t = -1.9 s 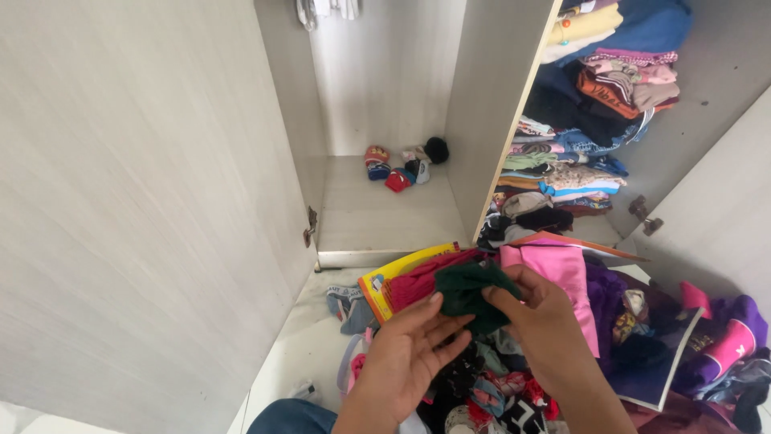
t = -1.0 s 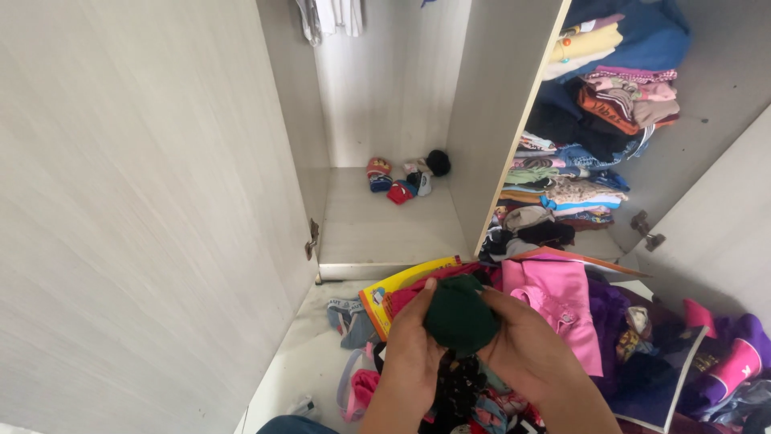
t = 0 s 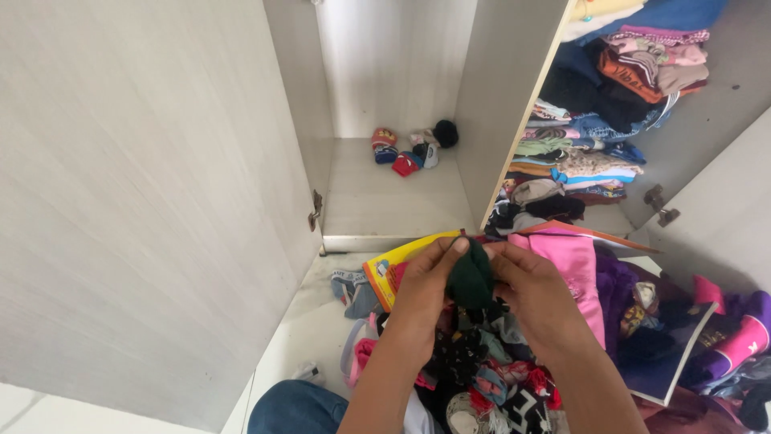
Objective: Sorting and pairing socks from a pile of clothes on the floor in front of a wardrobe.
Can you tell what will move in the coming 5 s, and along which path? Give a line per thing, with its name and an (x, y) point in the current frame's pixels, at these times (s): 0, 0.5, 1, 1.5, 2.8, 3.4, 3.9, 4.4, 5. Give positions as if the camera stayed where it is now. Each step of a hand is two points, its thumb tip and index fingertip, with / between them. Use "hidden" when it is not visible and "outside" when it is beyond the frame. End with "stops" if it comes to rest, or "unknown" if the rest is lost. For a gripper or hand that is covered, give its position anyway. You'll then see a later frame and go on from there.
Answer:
dark green sock bundle: (470, 276) (459, 292) (437, 294) (410, 141) stops
black sock with small white pattern: (455, 353) (455, 353) (455, 353) (453, 361) (427, 246) (363, 276) stops
grey cartoon socks with black cuffs: (496, 335) (496, 335) (496, 335) (496, 335) (496, 335) (496, 335) (496, 335) (496, 335) (477, 315)
left hand: (460, 245)/(473, 252) (421, 255)/(436, 249) (405, 248)/(412, 238) (474, 340)/(464, 309) (404, 239)/(398, 223) (421, 249)/(414, 222) (446, 257)/(440, 238) (449, 265)/(447, 251) (462, 310)/(446, 296)
right hand: (496, 256)/(478, 254) (467, 256)/(463, 267) (436, 264)/(448, 269) (469, 228)/(459, 226) (516, 246)/(512, 238) (525, 258)/(514, 253) (521, 274)/(513, 271) (508, 282)/(498, 277) (482, 308)/(481, 285)

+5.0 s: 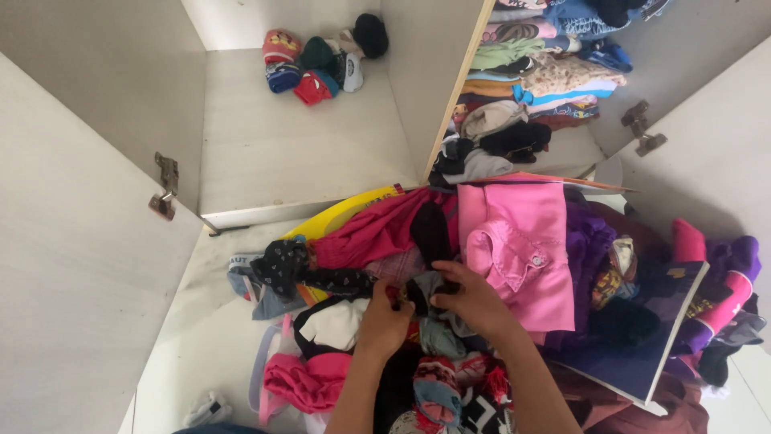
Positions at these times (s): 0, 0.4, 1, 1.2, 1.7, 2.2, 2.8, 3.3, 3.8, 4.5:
grey cartoon socks with black cuffs: (431, 297) (429, 292) (428, 354) outside outside outside outside outside outside outside
left hand: (411, 301)/(391, 279) (417, 283)/(410, 273) (358, 328)/(358, 262) (340, 421)/(376, 345) unknown
right hand: (435, 300)/(434, 264) (435, 290)/(434, 273) (465, 297)/(462, 264) (477, 432)/(477, 337) outside outside outside outside outside outside

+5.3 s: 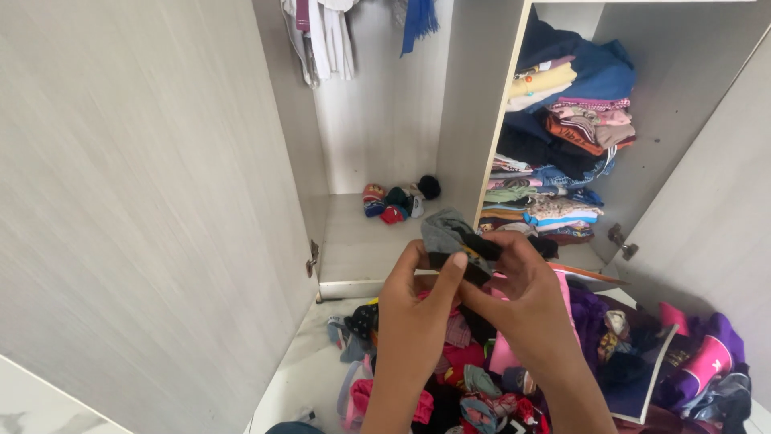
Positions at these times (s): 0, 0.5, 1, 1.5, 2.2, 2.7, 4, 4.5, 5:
grey cartoon socks with black cuffs: (455, 242) (446, 240) (449, 253) (447, 283) (452, 283) (437, 285) (388, 229) stops
blue, pink and red patterned sock bundle: (482, 412) (482, 412) (482, 412) (482, 412) (482, 412) hidden hidden (477, 364) (460, 330)
left hand: (457, 259)/(454, 253) (453, 261)/(442, 255) (435, 266)/(448, 270) (404, 253)/(424, 255) (444, 263)/(449, 261) (440, 278)/(433, 258) unknown
right hand: (461, 279)/(476, 243) (472, 268)/(461, 262) (472, 276)/(460, 270) (486, 274)/(472, 276) (480, 265)/(472, 267) (453, 274)/(454, 252) (464, 246)/(454, 246) (487, 290)/(478, 293) (484, 316)/(477, 316)

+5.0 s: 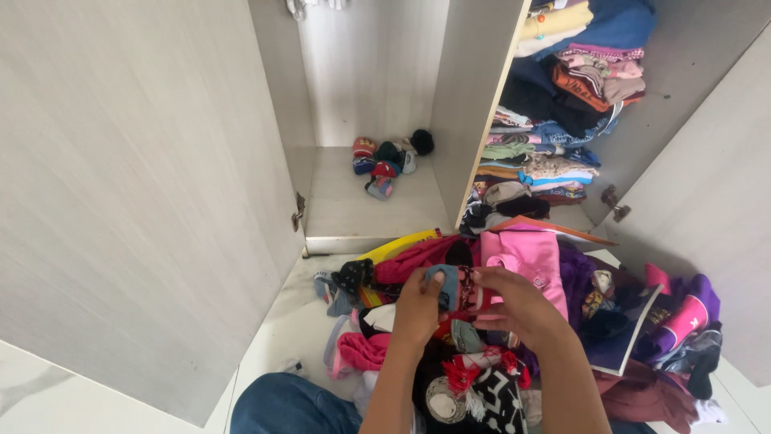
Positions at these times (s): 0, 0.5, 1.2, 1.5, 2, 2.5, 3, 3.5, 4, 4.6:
blue, pink and red patterned sock bundle: (454, 288) (445, 277) (432, 267) (421, 237) (392, 136) stops
pale grey-green sock bundle: (466, 335) (466, 335) (466, 335) (466, 335) (466, 335) (466, 336) (451, 277) (433, 247) (432, 245) (420, 276)
left hand: (441, 275)/(442, 276) (418, 253)/(426, 253) (406, 235)/(404, 236) (390, 208)/(382, 203) (427, 233)/(426, 225) (466, 344)/(462, 328) (450, 255)/(445, 266) (432, 240)/(432, 222) (418, 234)/(425, 223) (407, 256)/(410, 246)
right hand: (481, 275)/(472, 275) (460, 269)/(458, 260) (427, 239)/(427, 240) (423, 207)/(423, 208) (453, 207)/(448, 209) (473, 279)/(469, 284) (465, 275)/(461, 256) (459, 241)/(461, 240) (444, 235)/(450, 228) (411, 264)/(416, 277)

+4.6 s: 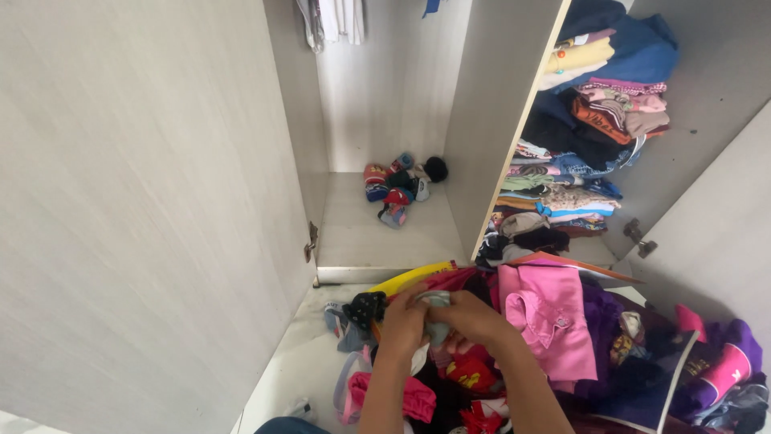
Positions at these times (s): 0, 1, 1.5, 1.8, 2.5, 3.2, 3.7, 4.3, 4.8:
pale grey-green sock bundle: (435, 313) (432, 199) stops
slate blue sock bundle: (526, 380) (526, 380) (526, 380) (524, 371) (524, 378) (525, 374) (517, 337) (488, 304) (446, 363)
red and yellow sock bundle: (470, 374) (470, 374) (470, 374) (470, 374) (476, 367) (484, 375) (477, 333) (452, 308) (383, 304)
left hand: (424, 299)/(428, 288) (477, 308)/(480, 291) (516, 367)/(520, 354) (521, 378)/(522, 358) (481, 362)/(464, 332) (491, 357)/(469, 353) (487, 312)/(483, 325) (475, 303)/(472, 299) (399, 308)/(390, 305)
right hand: (430, 309)/(435, 322) (537, 282)/(523, 289) (535, 369)/(523, 358) (528, 392)/(514, 372) (518, 375)/(518, 378) (543, 347)/(540, 369) (544, 316)/(528, 323) (517, 296)/(503, 297) (447, 350)/(462, 350)

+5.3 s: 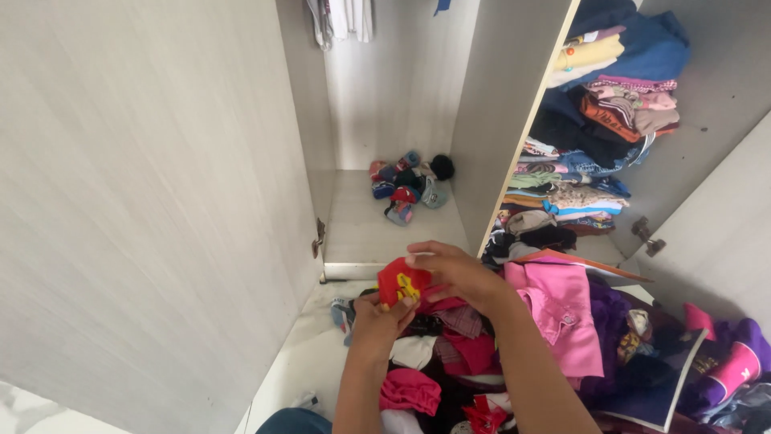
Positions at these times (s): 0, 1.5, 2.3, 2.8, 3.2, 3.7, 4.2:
red and yellow sock bundle: (404, 282) (358, 179) stops
plain black sock: (642, 371) (642, 371) (642, 371) (643, 372) (622, 356) (574, 315) (527, 304)
black sock with yellow lettering: (705, 360) (705, 360) (705, 360) (705, 360) (705, 359) (738, 333) (680, 305)
left hand: (403, 299)/(382, 295) (425, 307)/(432, 307) (526, 324)/(528, 318) (664, 385)/(646, 352) (644, 356)/(631, 355) (591, 288)/(589, 295) (563, 302)/(534, 280)
right hand: (420, 254)/(413, 249) (520, 312)/(505, 317) (599, 342)/(587, 342) (714, 362)/(727, 367) (703, 368)/(710, 376) (758, 352)/(745, 348) (716, 328)/(706, 327)

